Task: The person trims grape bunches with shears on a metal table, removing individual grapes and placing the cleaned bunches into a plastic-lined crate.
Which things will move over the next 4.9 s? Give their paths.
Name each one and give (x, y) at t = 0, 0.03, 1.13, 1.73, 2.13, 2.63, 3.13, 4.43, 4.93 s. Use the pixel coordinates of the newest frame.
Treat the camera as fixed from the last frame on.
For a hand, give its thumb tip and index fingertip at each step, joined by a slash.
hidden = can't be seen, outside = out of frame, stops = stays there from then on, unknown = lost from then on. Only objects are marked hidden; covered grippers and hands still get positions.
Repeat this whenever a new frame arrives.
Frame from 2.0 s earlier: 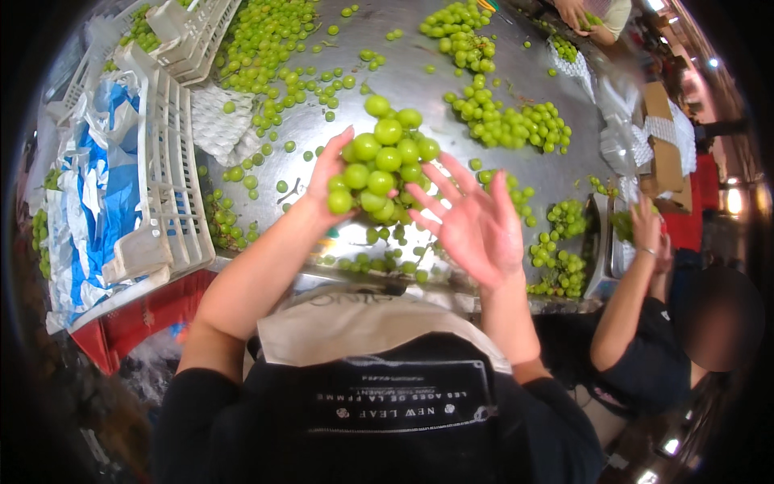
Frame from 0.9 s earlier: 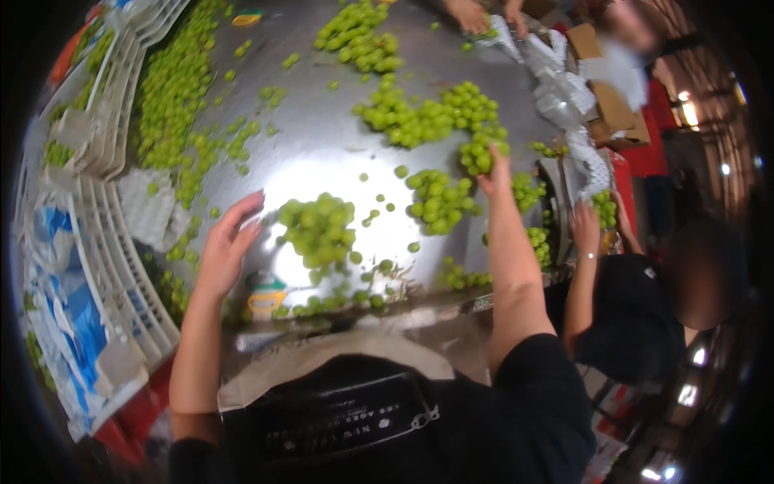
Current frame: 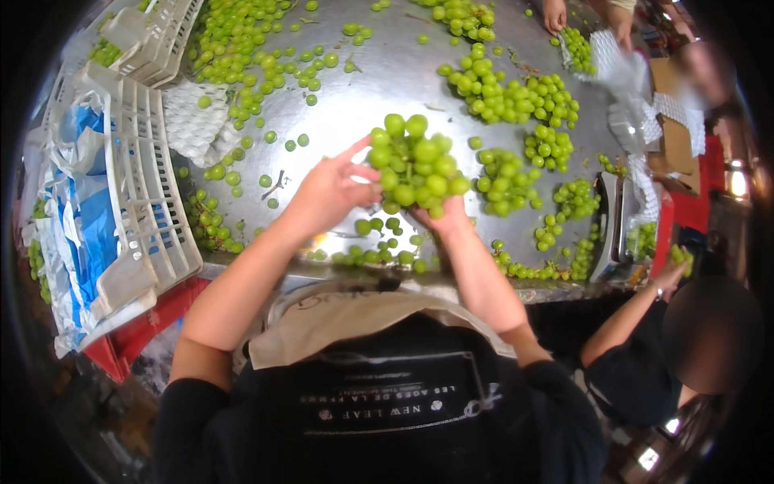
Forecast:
large green grape bunch: (415, 165) (420, 162) (381, 163) (404, 192) (408, 209) (410, 191) (416, 202) (406, 160) (398, 177)
left hand: (375, 190)/(370, 140) (370, 186)/(369, 136) (326, 107)/(388, 116) (361, 119)/(365, 83) (396, 170)/(414, 147) (341, 170)/(360, 129) (367, 216)/(376, 186) (335, 171)/(335, 129) (363, 158)/(366, 98)
right hand: (439, 155)/(410, 148) (440, 154)/(410, 147) (464, 156)/(403, 176) (459, 158)/(400, 136) (438, 154)/(378, 143) (432, 154)/(387, 142) (454, 161)/(398, 148) (435, 153)/(396, 150) (431, 164)/(383, 169)

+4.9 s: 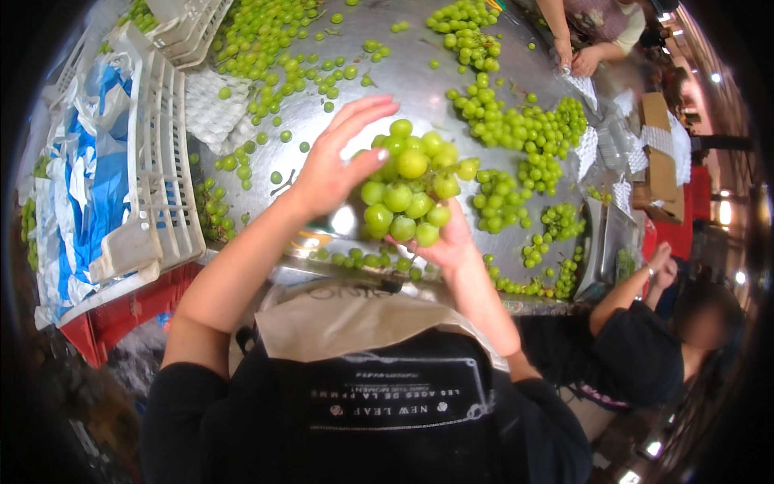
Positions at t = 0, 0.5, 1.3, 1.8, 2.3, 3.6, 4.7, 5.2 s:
large green grape bunch: (412, 181) (406, 182) (433, 181) (446, 182) (442, 183) (439, 179) (355, 151) (351, 154)
yellow and green shears: hidden hidden (316, 223) (334, 201) (327, 197) (340, 255) (306, 208) (312, 191)
single green grape: (412, 163) (327, 129) hidden hidden hidden hidden hidden hidden
left hand: (390, 158)/(395, 108) (334, 139)/(339, 121) (303, 231)/(311, 211) (311, 216)/(340, 174) (297, 211)/(327, 168) (330, 279)/(361, 246) (317, 214)/(307, 192) (324, 202)/(313, 181)
right hand: (440, 175)/(396, 175) (435, 182)/(399, 176) (463, 181)/(420, 171) (470, 186)/(438, 175) (468, 185)/(436, 174) (466, 186)/(439, 172) (393, 172)/(392, 166) (339, 173)/(346, 136)

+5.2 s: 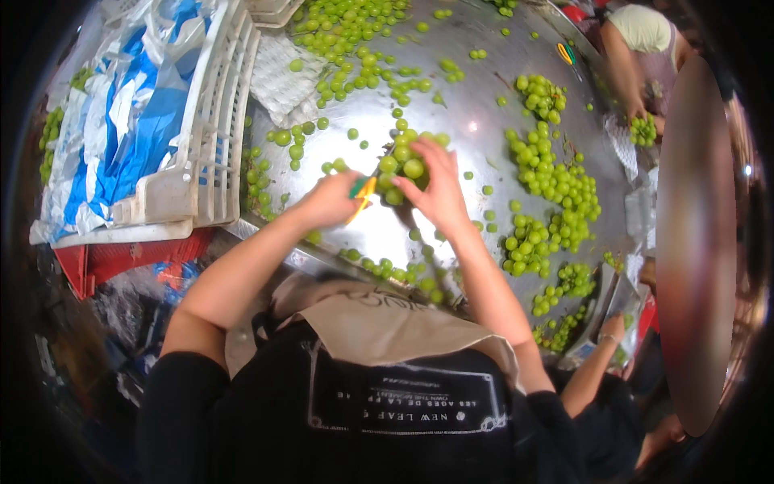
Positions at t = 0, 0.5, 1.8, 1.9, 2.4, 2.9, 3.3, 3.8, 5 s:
large green grape bunch: (408, 166) (421, 165) (421, 165) (421, 165) (421, 165) (418, 171) (417, 172) (426, 166) (426, 166)
yellow and green shears: (364, 191) (379, 193) (380, 198) (380, 199) (383, 199) (379, 188) (379, 180) (383, 185) (345, 184)
left hand: (371, 205)/(363, 181) (380, 209)/(374, 185) (376, 217)/(378, 188) (377, 217)/(377, 188) (385, 212)/(378, 191) (379, 205)/(373, 179) (375, 188)/(370, 159) (377, 198)/(376, 171) (349, 200)/(344, 177)
right hand: (396, 182)/(412, 149) (366, 223)/(361, 210) (376, 216)/(363, 204) (377, 215)/(364, 203) (398, 213)/(392, 216) (422, 146)/(410, 139) (429, 149)/(421, 136) (402, 225)/(407, 219) (393, 236)/(386, 216)

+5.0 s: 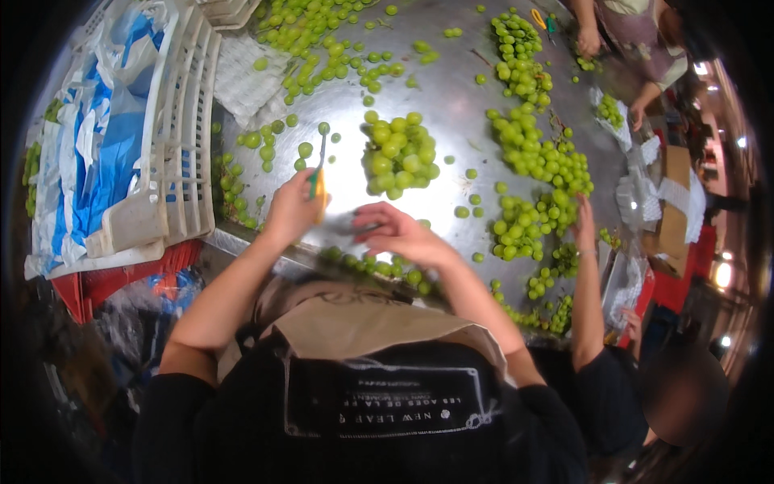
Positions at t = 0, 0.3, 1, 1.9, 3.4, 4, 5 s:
large green grape bunch: (400, 154) (389, 154) (437, 163) (449, 196) (473, 176) (470, 164) (415, 181)
yellow and green shears: (318, 181) (319, 198) (321, 237) stops
left hand: (325, 197)/(318, 173) (319, 213)/(319, 210) (405, 174)/(414, 142) (436, 206)/(434, 176) (423, 215)/(439, 178) (415, 146)/(426, 93) (377, 136)/(434, 149)
right hand: (372, 230)/(364, 211) (380, 184)/(402, 132) (470, 159)/(454, 141) (514, 199)/(459, 165) (534, 201)/(490, 159) (559, 208)/(495, 150) (459, 209)/(483, 199)

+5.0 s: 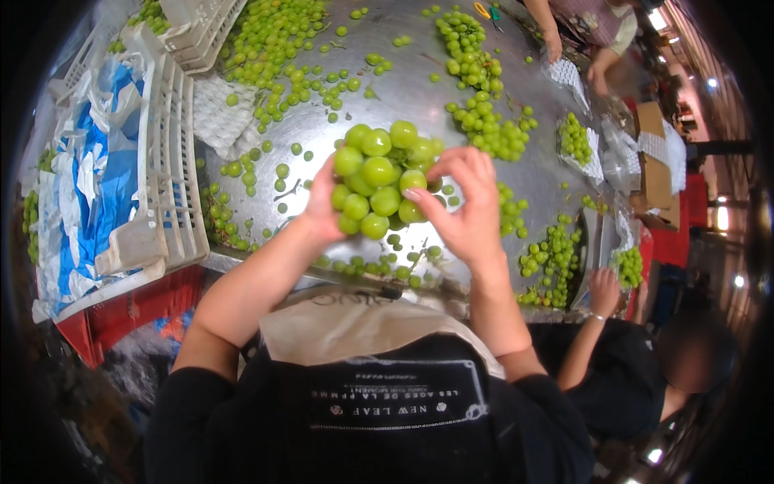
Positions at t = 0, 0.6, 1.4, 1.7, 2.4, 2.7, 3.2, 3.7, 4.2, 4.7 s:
large green grape bunch: (381, 177) (391, 195) (380, 186) (374, 183) (420, 169) (426, 172) (421, 195) (419, 220) (420, 220) (436, 186)
yellow and green shears: (306, 243) (306, 243) (306, 243) (306, 243) (306, 243) (306, 231) (304, 223) (339, 251) (334, 248) (312, 223)
single green grape: hidden (422, 220) (411, 214) (449, 260) hidden hidden hidden hidden hidden hidden
left hand: (340, 143)/(392, 145) (345, 148)/(398, 149) (327, 142)/(392, 141) (324, 145)/(382, 142) (375, 148)/(369, 167) (311, 225)/(295, 213) (295, 240)/(295, 215) (321, 292)/(351, 248) (316, 278)/(349, 238) (313, 232)/(319, 206)
right hand: (421, 190)/(441, 177) (414, 232)/(448, 153) (395, 231)/(426, 208) (455, 262)/(447, 235) (468, 174)/(413, 147) (468, 179)/(432, 159) (460, 213)/(441, 167) (461, 229)/(421, 172) (458, 227)/(420, 172) (478, 190)/(446, 170)

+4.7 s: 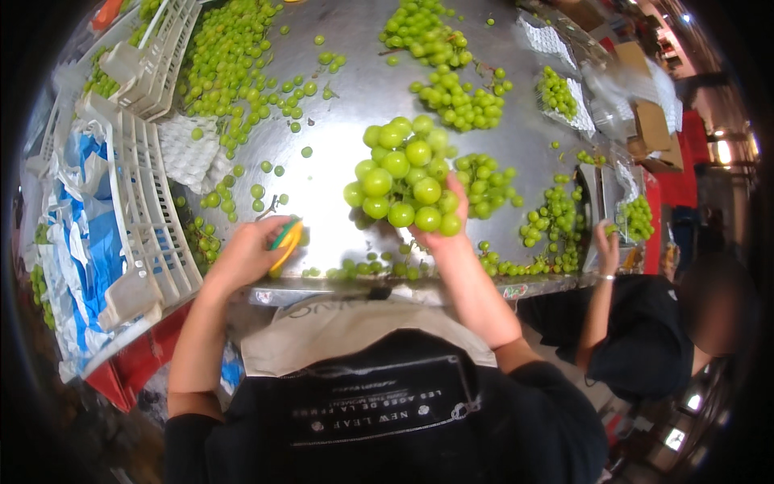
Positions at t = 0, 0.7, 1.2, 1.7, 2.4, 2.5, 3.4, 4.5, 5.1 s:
large green grape bunch: (405, 174) (403, 175) (383, 170) (369, 169) (381, 178) (386, 184) (378, 164) (379, 144) (379, 144)
yellow and green shears: (287, 241) hidden hidden hidden hidden hidden (311, 255) (308, 241) (302, 231)
left hand: (292, 248)/(293, 221) (359, 207)/(360, 186) (320, 160)/(328, 119) (322, 155)/(360, 150) (316, 155)/(358, 152) (323, 156)/(358, 164) (340, 166)/(346, 139) (304, 255)/(306, 219) (296, 248)/(289, 212)
right hand: (451, 170)/(413, 155) (449, 170)/(402, 156) (449, 174)/(402, 155) (410, 164)/(413, 120) (456, 168)/(377, 149) (456, 165)/(393, 145) (398, 158)/(399, 120) (384, 170)/(378, 170) (385, 176)/(391, 169)

